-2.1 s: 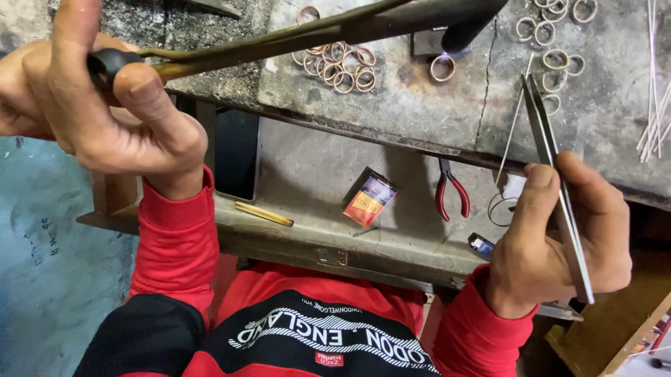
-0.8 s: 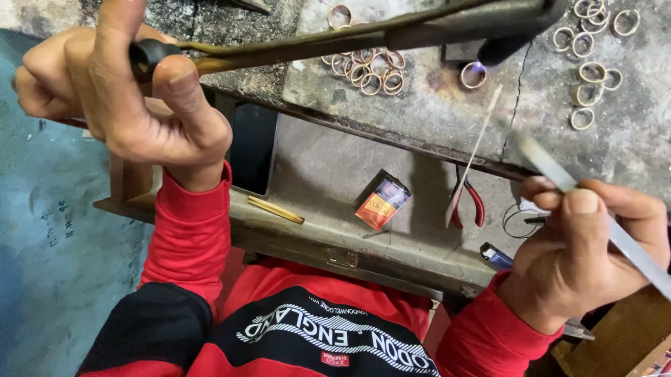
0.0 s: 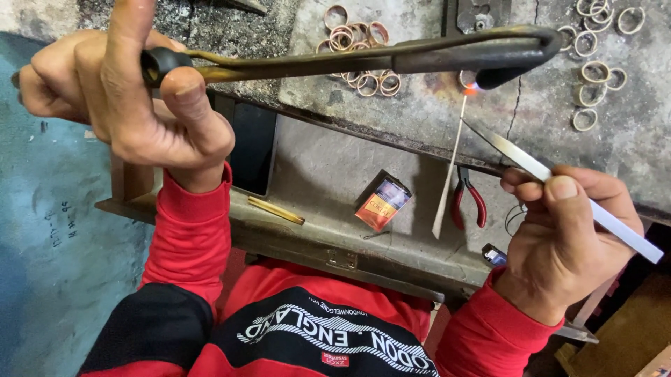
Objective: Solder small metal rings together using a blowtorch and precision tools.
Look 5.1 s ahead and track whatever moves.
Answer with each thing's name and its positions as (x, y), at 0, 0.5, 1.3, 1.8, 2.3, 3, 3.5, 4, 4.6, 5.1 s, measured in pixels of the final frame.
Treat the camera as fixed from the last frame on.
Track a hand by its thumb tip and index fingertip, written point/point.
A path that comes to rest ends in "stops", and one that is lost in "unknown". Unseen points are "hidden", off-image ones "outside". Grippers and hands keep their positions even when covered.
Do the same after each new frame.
brass and black blowtorch: (294, 65) (294, 66) (291, 64) (290, 63) (292, 66) (293, 51) (297, 54) (302, 52) (297, 61) (300, 60)
long steel tweezers: (561, 188) (561, 187) (563, 177) (563, 176) (562, 174) (563, 233) (527, 187) (526, 191) stops
thin solder rod: (452, 165) (454, 165) (456, 158) (450, 153) (447, 154) (564, 79) stops
left hand: (182, 87)/outside (184, 88)/outside (183, 84)/outside (181, 79)/outside (184, 84)/outside (175, 79)/(133, 0) (173, 74)/outside (189, 78)/(150, 7) (175, 94)/(141, 3) (178, 90)/(146, 5)
right hand: (562, 179)/(566, 185) (562, 177)/(564, 178) (567, 168)/(568, 171) (564, 162)/(562, 163) (563, 162)/(564, 158) (542, 207)/(561, 200) (520, 182)/(536, 176) (517, 184)/(538, 179) (519, 188)/(538, 188) (518, 184)/(534, 183)

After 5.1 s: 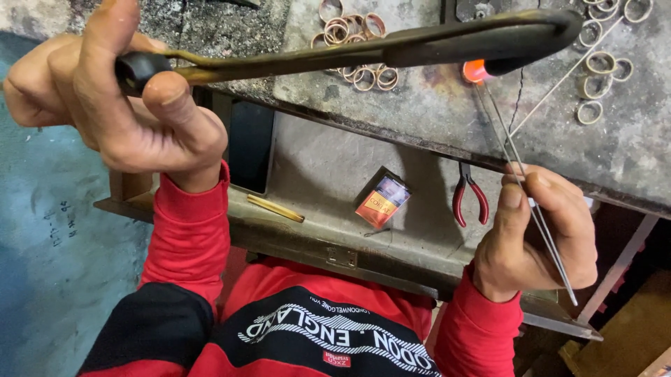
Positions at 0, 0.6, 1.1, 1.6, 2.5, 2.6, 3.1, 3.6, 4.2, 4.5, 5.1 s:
brass and black blowtorch: (291, 62) (291, 62) (292, 63) (294, 66) (290, 65) (290, 64) (290, 67) (292, 67) (289, 59) (284, 47) (283, 59)
long steel tweezers: (528, 194) (528, 192) (528, 193) (530, 195) (530, 194) (530, 194) (520, 191) (518, 193) (514, 192) (536, 202) (546, 198)
left hand: (164, 95)/(131, 7) (163, 95)/(129, 6) (168, 94)/(131, 5) (164, 96)/(131, 6) (165, 95)/(119, 0) (165, 95)/(123, 2) (167, 98)/(125, 4) (167, 96)/(127, 6) (161, 95)/(117, 5) (151, 84)/(115, 2) (193, 80)/(164, 3)
right hand: (519, 185)/(536, 184) (517, 186)/(539, 183) (521, 184)/(538, 182) (520, 188)/(540, 184) (522, 186)/(538, 184) (522, 187)/(538, 185) (505, 189)/(522, 188) (504, 187)/(518, 189) (498, 187)/(512, 188) (532, 195)/(550, 191) (538, 188)/(564, 191)

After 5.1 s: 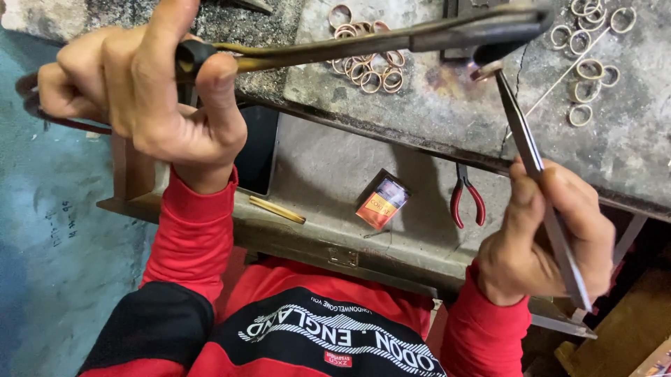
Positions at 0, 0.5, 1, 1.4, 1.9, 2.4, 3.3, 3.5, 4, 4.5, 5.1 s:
brass and black blowtorch: (299, 54) (296, 35) (298, 34) (296, 32) (303, 35) (300, 35) (283, 26) (290, 26) (300, 31) (277, 41) (295, 58)
long steel tweezers: (541, 190) (518, 191) (514, 191) (561, 192) (583, 196) (583, 198) (491, 183) (573, 204) (625, 248) (608, 214) (595, 177)
small metal ring: (486, 71) (474, 86) (472, 87) (494, 100) (501, 141) (502, 142) hidden hidden hidden hidden hidden
small metal ring: (580, 115) (580, 115) (580, 115) (580, 115) (580, 115) (580, 115) (580, 115) (580, 115) (580, 115) (490, 101) (469, 80)
left hand: (218, 69)/(190, 0) (177, 65)/outside (179, 63)/outside (178, 63)/outside (181, 63)/outside (178, 65)/outside (169, 53)/outside (177, 55)/(159, 0) (160, 64)/(143, 5) (176, 64)/outside (193, 78)/(173, 15)
right hand: (534, 180)/(558, 183) (508, 177)/(523, 184) (507, 177)/(518, 185) (564, 189)/(573, 189) (611, 197)/(598, 213) (613, 201)/(597, 214) (479, 171)/(498, 163) (583, 208)/(593, 190) (631, 223)/(642, 224) (565, 178)/(598, 179) (561, 162)/(592, 159)

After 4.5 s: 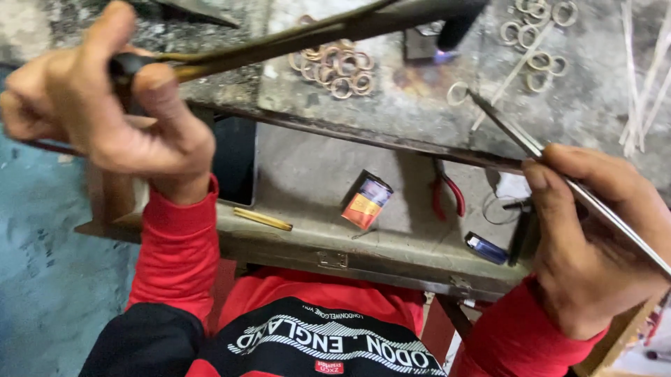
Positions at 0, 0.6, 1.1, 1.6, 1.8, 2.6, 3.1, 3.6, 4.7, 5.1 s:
brass and black blowtorch: (252, 51) (271, 66) (276, 72) (284, 84) (273, 72) (283, 78) (270, 75) (271, 69) (282, 81) (284, 74)
long steel tweezers: (575, 188) (559, 156) (510, 179) (506, 177) (510, 175) (509, 181) (505, 181) (493, 179) (487, 184) (494, 181)
small metal ring: (458, 94) (437, 77) (437, 77) (437, 77) (437, 77) (441, 78) (434, 78) stops
left hand: (155, 79)/(127, 16) (173, 92)/(146, 33) (182, 93)/(152, 54) (183, 111)/(152, 64) (174, 100)/(142, 58) (187, 95)/(160, 61) (164, 92)/(148, 60) (191, 90)/(159, 51) (235, 91)/(202, 52) (189, 90)/(166, 55)
right hand: (533, 159)/(562, 157) (528, 145)/(554, 140) (498, 166)/(508, 163) (495, 167)/(507, 164) (501, 165)/(514, 163) (500, 171)/(512, 170) (498, 175)/(511, 177) (486, 175)/(493, 172) (477, 179)/(484, 175) (487, 179)/(494, 174)

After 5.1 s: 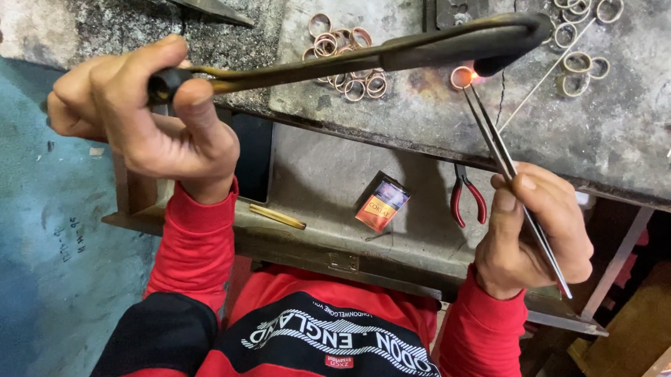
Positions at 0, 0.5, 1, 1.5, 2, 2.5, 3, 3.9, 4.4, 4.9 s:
brass and black blowtorch: (294, 72) (279, 70) (270, 68) (272, 70) (274, 69) (273, 59) (273, 64) (263, 64) (272, 72) (277, 89)
left hand: (193, 89)/(178, 52) (167, 90)/(156, 52) (165, 92)/(147, 48) (164, 88)/(146, 46) (163, 88)/(147, 46) (159, 87)/(146, 45) (159, 89)/(143, 50) (149, 88)/(133, 48) (156, 97)/(141, 52) (222, 100)/(188, 49)
right hand: (511, 189)/(520, 183) (511, 186)/(515, 182) (518, 192)/(540, 182) (510, 184)/(523, 177) (507, 184)/(521, 179) (505, 184)/(515, 181) (504, 184)/(515, 181) (499, 179)/(507, 178) (508, 188)/(522, 183) (507, 186)/(521, 181)

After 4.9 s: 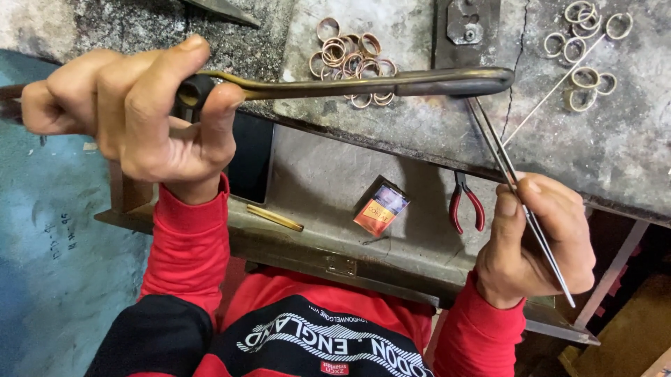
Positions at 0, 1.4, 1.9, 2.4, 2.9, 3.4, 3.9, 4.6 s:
brass and black blowtorch: (288, 90) (286, 72) (283, 71) (268, 56) (283, 76) (287, 80) (289, 91) (233, 46)
long steel tweezers: (521, 200) (516, 202) (510, 197) (521, 202) (519, 201) (518, 201) (519, 201) (650, 171)
left hand: (233, 100)/(198, 46) (171, 92)/(152, 49) (159, 92)/(143, 48) (139, 92)/(123, 44) (172, 88)/(154, 45) (184, 93)/(165, 48) (239, 102)/(199, 48) (89, 97)/(80, 50)
right hand: (513, 195)/(527, 190) (509, 197)/(518, 196) (500, 194)/(508, 195) (517, 199)/(532, 195) (511, 195)/(524, 193) (509, 195)/(522, 196) (510, 194)/(522, 194) (661, 153)/(661, 152)

